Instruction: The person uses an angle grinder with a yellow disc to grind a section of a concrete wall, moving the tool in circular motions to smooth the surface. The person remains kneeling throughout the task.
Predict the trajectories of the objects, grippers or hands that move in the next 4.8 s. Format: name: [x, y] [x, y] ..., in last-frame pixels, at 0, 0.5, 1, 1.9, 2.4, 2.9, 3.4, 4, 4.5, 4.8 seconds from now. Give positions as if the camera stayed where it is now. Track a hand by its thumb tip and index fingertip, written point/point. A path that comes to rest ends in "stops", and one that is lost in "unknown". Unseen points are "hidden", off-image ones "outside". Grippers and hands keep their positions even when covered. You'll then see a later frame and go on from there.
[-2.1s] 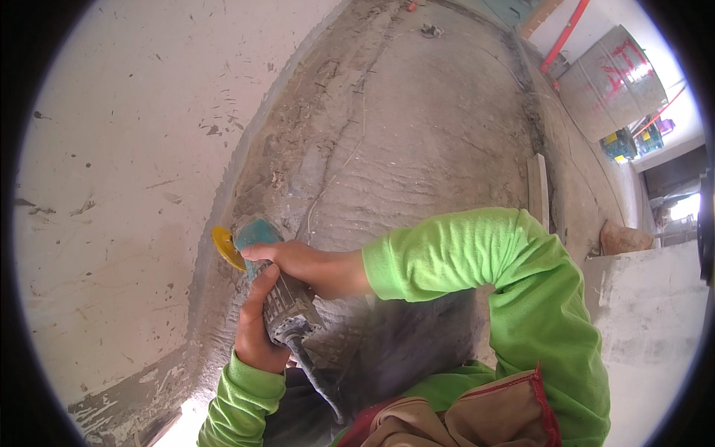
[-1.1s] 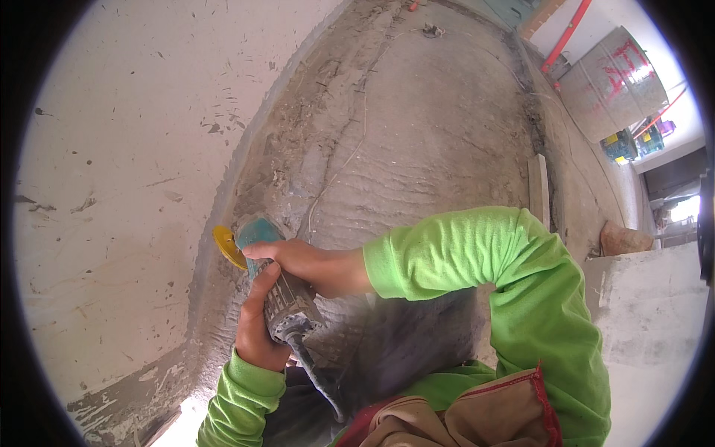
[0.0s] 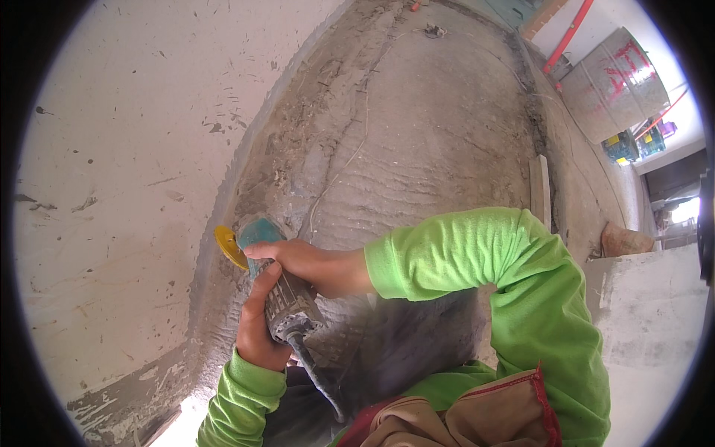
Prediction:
left hand: [267, 276]/[282, 269] [269, 281]/[282, 267] [269, 274]/[285, 268] [266, 273]/[284, 269] [265, 273]/[286, 271] [271, 278]/[286, 271] [270, 283]/[280, 263] [266, 280]/[280, 269] [264, 277]/[279, 266] [279, 299]/[279, 268]

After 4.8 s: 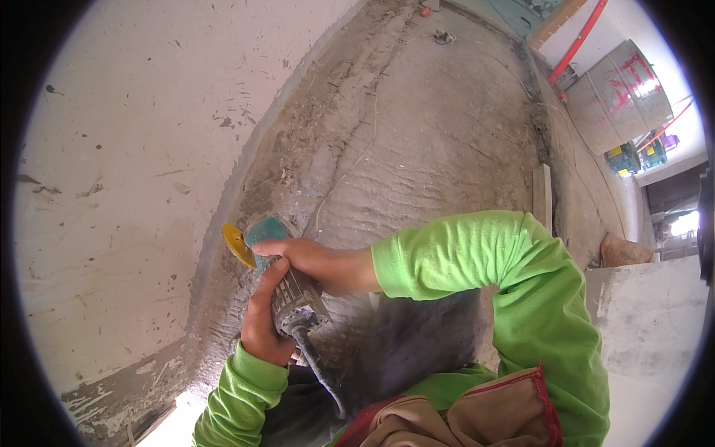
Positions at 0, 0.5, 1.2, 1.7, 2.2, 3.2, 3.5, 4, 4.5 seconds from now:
teal angle grinder with yellow disc: [283, 275] [283, 275] [281, 270] [282, 241] [350, 314] hidden [660, 237] [696, 176] hidden
left hand: [287, 295]/[288, 264] [273, 275]/[288, 264] [281, 272]/[291, 261] [300, 263]/[295, 237] [398, 369]/[352, 338] outside outside outside [261, 146]/[251, 165]
right hand: [260, 242]/[260, 265] [260, 243]/[260, 266] [256, 243]/[257, 262] [260, 222]/[263, 244] [335, 298]/[326, 313] unknown

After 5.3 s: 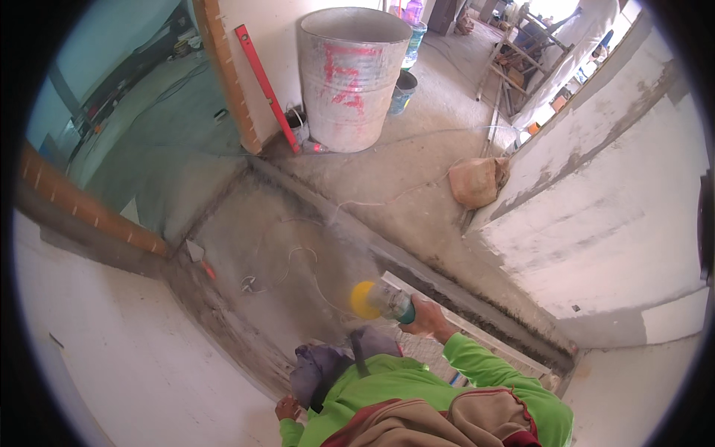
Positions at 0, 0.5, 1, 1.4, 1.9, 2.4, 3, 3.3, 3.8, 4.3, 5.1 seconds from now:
teal angle grinder with yellow disc: [399, 307] [327, 285] [292, 283] [305, 276] [301, 265] [295, 260] [299, 260] [333, 255] [407, 317] [415, 306] [596, 212]
extension socket with thin wire: [250, 285] [250, 285] [250, 285] [250, 285] [250, 285] [250, 280] [254, 257] [258, 257] [243, 262] [289, 167] [402, 26]
left hand: [289, 396]/[288, 397] [218, 316]/[215, 315] [108, 249]/[117, 255] [187, 278]/[198, 277] [265, 304]/[262, 302] [250, 280]/[246, 278] [248, 248]/[250, 253] [272, 226]/[274, 232] [283, 254]/[280, 255] [305, 151]/[309, 155] [424, 3]/[430, 8]
right hand: [400, 327]/[411, 304] [320, 301]/[338, 284] [286, 301]/[303, 283] [298, 284]/[307, 269] [298, 262]/[302, 269] [293, 253]/[292, 261] [302, 254]/[298, 262] [337, 249]/[330, 254] [417, 317]/[403, 313] [432, 304]/[420, 296] [611, 218]/[613, 201]

